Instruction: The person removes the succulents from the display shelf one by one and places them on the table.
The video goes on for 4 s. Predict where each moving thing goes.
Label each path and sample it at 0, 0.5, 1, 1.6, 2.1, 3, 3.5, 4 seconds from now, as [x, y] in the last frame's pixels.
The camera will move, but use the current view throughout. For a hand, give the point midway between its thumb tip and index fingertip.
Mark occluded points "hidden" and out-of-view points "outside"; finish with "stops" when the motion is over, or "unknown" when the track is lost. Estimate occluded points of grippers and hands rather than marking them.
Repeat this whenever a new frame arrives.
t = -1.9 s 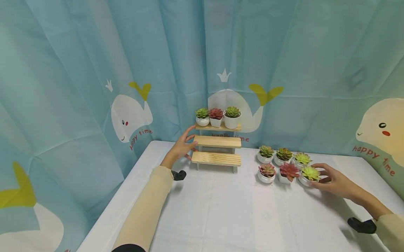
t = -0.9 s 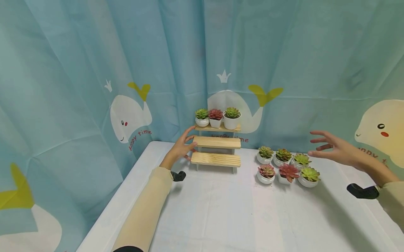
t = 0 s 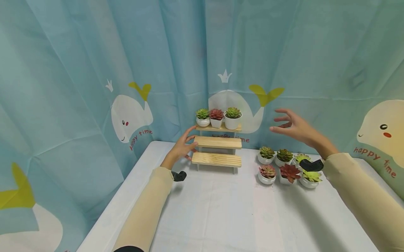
green succulent in large round white pot: [233, 118] [233, 118] [233, 118] [232, 118] [232, 118] [235, 118] [240, 118] [244, 127]
right hand: [274, 119] [252, 116] [239, 116] [234, 114] [234, 114] [237, 113] [242, 114] [247, 123]

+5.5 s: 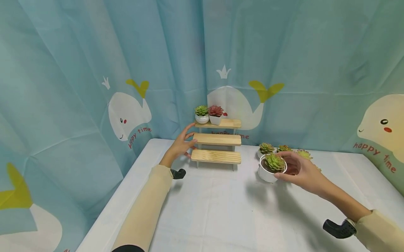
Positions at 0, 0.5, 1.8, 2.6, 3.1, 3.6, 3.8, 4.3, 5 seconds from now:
green succulent in large round white pot: [272, 167] [272, 180] [270, 192] stops
right hand: [276, 166] [276, 178] [272, 191] [273, 191] [274, 189] [279, 182] [280, 174] [276, 160] [257, 139]

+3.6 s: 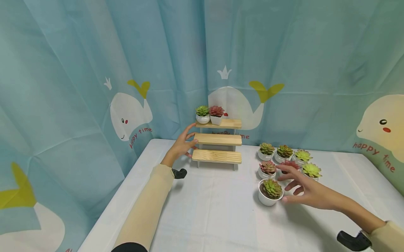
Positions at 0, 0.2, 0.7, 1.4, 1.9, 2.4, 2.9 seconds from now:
right hand: [279, 181] [280, 173] [276, 160] [258, 138] [240, 124] [229, 116] [223, 113]

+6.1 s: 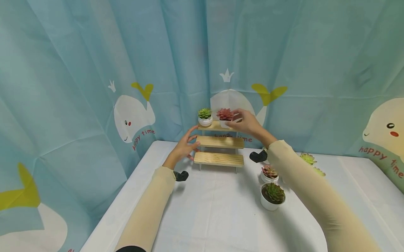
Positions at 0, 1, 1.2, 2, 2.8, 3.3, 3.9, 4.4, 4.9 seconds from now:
red succulent in square white pot: [225, 118] [251, 137] [259, 142] [296, 171] [302, 192] [299, 196] stops
right hand: [228, 119] [255, 138] [263, 143] [300, 172] [305, 193] [302, 197] stops

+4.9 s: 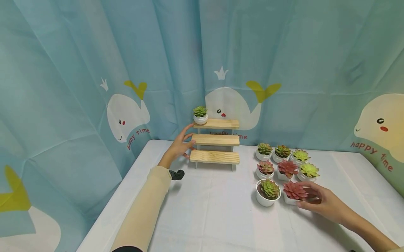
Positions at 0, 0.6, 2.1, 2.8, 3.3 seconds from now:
right hand: [297, 195] [306, 190] [275, 132] [244, 118] [223, 115]

